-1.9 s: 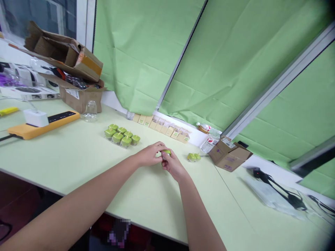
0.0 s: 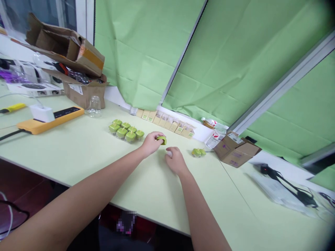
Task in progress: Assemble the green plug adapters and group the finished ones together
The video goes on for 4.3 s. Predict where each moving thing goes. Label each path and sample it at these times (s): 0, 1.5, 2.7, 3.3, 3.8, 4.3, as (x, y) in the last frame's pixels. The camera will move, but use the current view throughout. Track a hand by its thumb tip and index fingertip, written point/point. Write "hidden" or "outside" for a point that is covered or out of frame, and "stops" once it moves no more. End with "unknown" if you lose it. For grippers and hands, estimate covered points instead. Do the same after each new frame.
green adapter cap: (162, 140) (172, 141) (177, 146) (176, 146) (174, 151) (173, 150)
left hand: (163, 141)/(165, 138) (171, 144)/(173, 147) (165, 138)/(163, 139) (170, 144)/(168, 140) (172, 155)/(178, 147) (174, 156)/(175, 147)
right hand: (168, 156)/(165, 151) (176, 142)/(175, 140) (181, 142)/(177, 140) (179, 141)/(174, 141) (178, 141)/(171, 145) (183, 142)/(181, 145)

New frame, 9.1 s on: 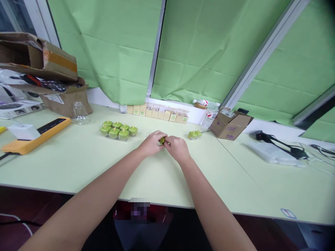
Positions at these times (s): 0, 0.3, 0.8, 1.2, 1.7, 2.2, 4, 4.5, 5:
green adapter cap: (162, 141) (162, 141) (162, 141) (163, 140) (166, 137) (169, 136) (164, 132) (158, 130) (158, 130)
left hand: (163, 145)/(169, 138) (163, 144)/(169, 138) (163, 145)/(169, 138) (164, 144)/(170, 137) (167, 142)/(171, 133) (167, 143)/(169, 129) (160, 133)/(160, 137) (153, 131)/(153, 136) (154, 130)/(153, 136)
right hand: (168, 142)/(165, 144) (167, 142)/(163, 142) (167, 142)/(164, 146) (167, 141)/(164, 141) (166, 136)/(166, 137) (167, 135)/(169, 138) (170, 130)/(168, 138) (165, 141)/(165, 141) (163, 142)/(165, 139)

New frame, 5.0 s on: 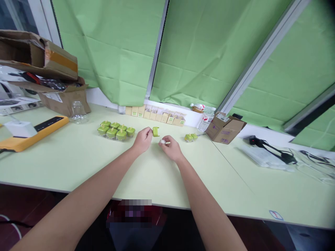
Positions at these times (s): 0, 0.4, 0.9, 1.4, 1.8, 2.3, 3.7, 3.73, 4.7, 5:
white adapter insert: (163, 142) (165, 136) (164, 136) (162, 137) (163, 134) (165, 133) (159, 133) stops
left hand: (151, 132)/(150, 137) (151, 132)/(151, 137) (155, 134)/(157, 136) (154, 135)/(155, 138) (156, 134)/(155, 138) (161, 131)/(162, 133) (154, 126)/(160, 129) stops
right hand: (160, 144)/(162, 141) (167, 136)/(166, 133) (165, 136)/(165, 132) (161, 137)/(163, 134) (162, 136)/(164, 134) (164, 135)/(166, 132) (158, 138)/(162, 132) (158, 138)/(162, 132) (160, 137)/(161, 130) (159, 137)/(160, 129)

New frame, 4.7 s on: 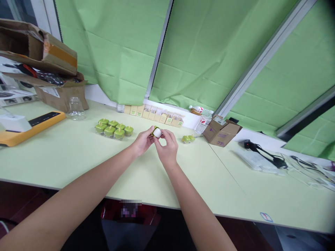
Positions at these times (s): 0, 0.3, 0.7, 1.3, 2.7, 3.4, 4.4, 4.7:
green adapter cap: (155, 131) (155, 132) (154, 131) (157, 131) (161, 135) stops
left hand: (154, 126)/(160, 130) (154, 126)/(159, 130) (154, 126)/(158, 129) (155, 128)/(159, 131) (160, 132)/(161, 139) (159, 133)/(158, 135) (161, 135)/(162, 132) (158, 130)/(162, 131)
right hand: (158, 137)/(159, 130) (157, 138)/(159, 129) (157, 138)/(159, 129) (158, 138)/(160, 131) (158, 138)/(160, 133) (159, 138)/(159, 136) (167, 134)/(162, 136) (164, 136)/(162, 139)

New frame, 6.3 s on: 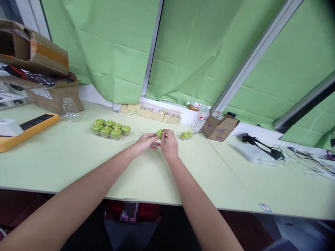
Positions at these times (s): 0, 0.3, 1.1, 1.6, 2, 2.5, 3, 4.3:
green adapter cap: (160, 134) (165, 132) (157, 137) (155, 142) (156, 141) (155, 143) (155, 143) (117, 142)
clear plastic adapter base: hidden hidden (156, 146) (156, 148) (156, 148) (155, 149) (156, 149) (116, 148)
left hand: (163, 137)/(162, 137) (158, 135)/(158, 133) (160, 151)/(156, 145) (159, 152)/(154, 146) (156, 152)/(153, 146) (156, 152)/(155, 146) (158, 148)/(159, 141) (122, 143)/(113, 142)
right hand: (164, 133)/(162, 134) (170, 132)/(167, 131) (162, 135)/(161, 135) (160, 138)/(159, 139) (161, 137)/(159, 138) (159, 139)/(157, 140) (156, 141)/(156, 142) (157, 143)/(157, 144)

